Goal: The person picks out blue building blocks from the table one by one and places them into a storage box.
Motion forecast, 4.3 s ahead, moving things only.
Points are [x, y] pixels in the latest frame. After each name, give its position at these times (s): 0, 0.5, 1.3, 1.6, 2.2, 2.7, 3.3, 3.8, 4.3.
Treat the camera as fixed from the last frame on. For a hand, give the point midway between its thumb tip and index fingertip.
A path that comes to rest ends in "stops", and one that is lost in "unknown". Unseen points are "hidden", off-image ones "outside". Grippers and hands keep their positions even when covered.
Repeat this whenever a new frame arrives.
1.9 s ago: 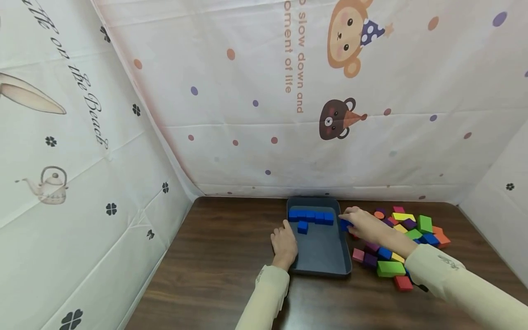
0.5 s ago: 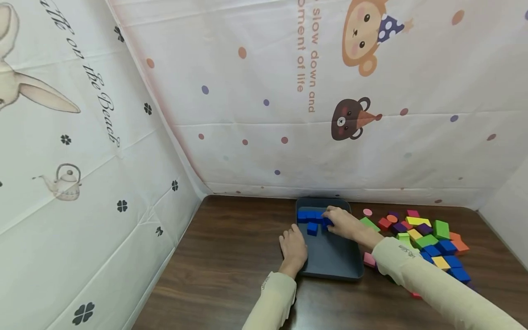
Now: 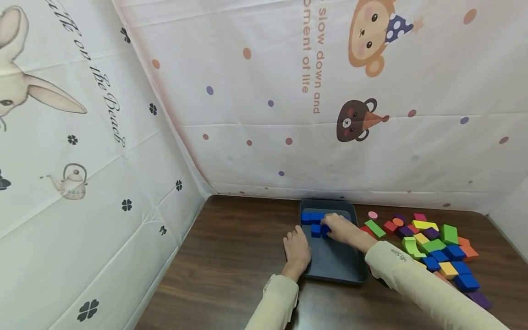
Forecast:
blue cube block: [404, 264] [404, 264] [402, 261] [397, 249] [384, 232] [363, 222] [347, 219] [336, 228] [337, 231]
right hand: [328, 231] [369, 235] [401, 264] [398, 255] [384, 234] [364, 225] [349, 221] [338, 229] [344, 227]

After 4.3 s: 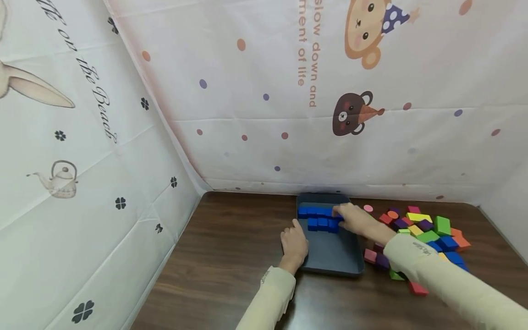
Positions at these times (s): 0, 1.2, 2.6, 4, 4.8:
blue cube block: [434, 247] hidden [370, 212] [339, 227] [343, 229]

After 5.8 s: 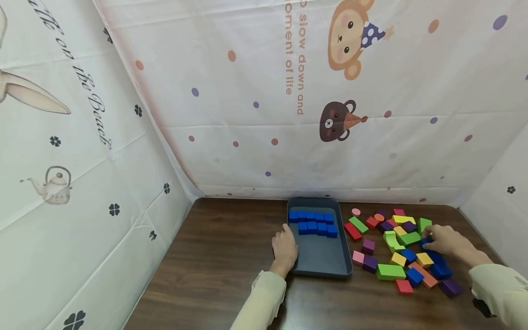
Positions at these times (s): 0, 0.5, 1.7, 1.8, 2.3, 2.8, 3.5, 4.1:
blue cube block: [427, 244] [419, 232] [346, 218] [340, 220] [313, 235] [314, 238] stops
right hand: [431, 246] [422, 234] [346, 221] [341, 223] [314, 237] [314, 241] [376, 241] [409, 262]

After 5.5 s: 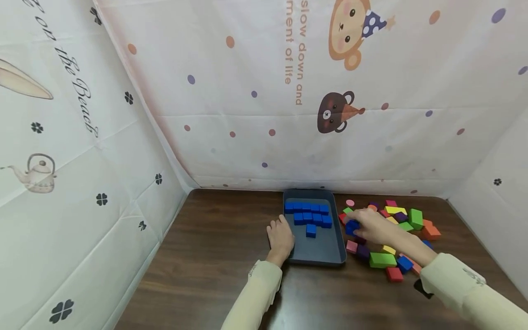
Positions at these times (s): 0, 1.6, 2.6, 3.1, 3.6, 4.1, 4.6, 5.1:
blue cube block: [352, 226] [318, 231] stops
blue cube block: [404, 264] [404, 264] [404, 264] [403, 264] [403, 264] [393, 239] [368, 224] [350, 219]
right hand: [354, 231] [320, 234] [384, 238] unknown

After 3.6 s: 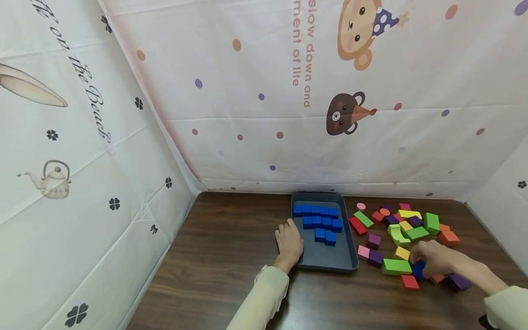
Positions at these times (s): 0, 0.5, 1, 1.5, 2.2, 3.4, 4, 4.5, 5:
blue cube block: [419, 270] [409, 244] [381, 228] [362, 223] [340, 236] stops
right hand: [424, 271] [413, 245] [384, 230] [365, 225] [343, 238] [385, 224] [441, 251] [443, 254] [446, 248]

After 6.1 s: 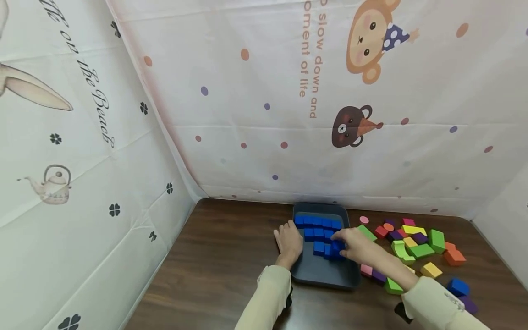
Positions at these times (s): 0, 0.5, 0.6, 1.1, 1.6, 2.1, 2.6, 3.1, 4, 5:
blue cube block: [337, 247] [325, 260] [324, 262] [324, 266] stops
blue cube block: [458, 288] [458, 288] [458, 288] [458, 288] [458, 288] [458, 288] [458, 288] [449, 278] [413, 253] hidden
right hand: [339, 249] [326, 263] [325, 264] [325, 268] [331, 266] [407, 269] [469, 291] [456, 281] [415, 257] unknown

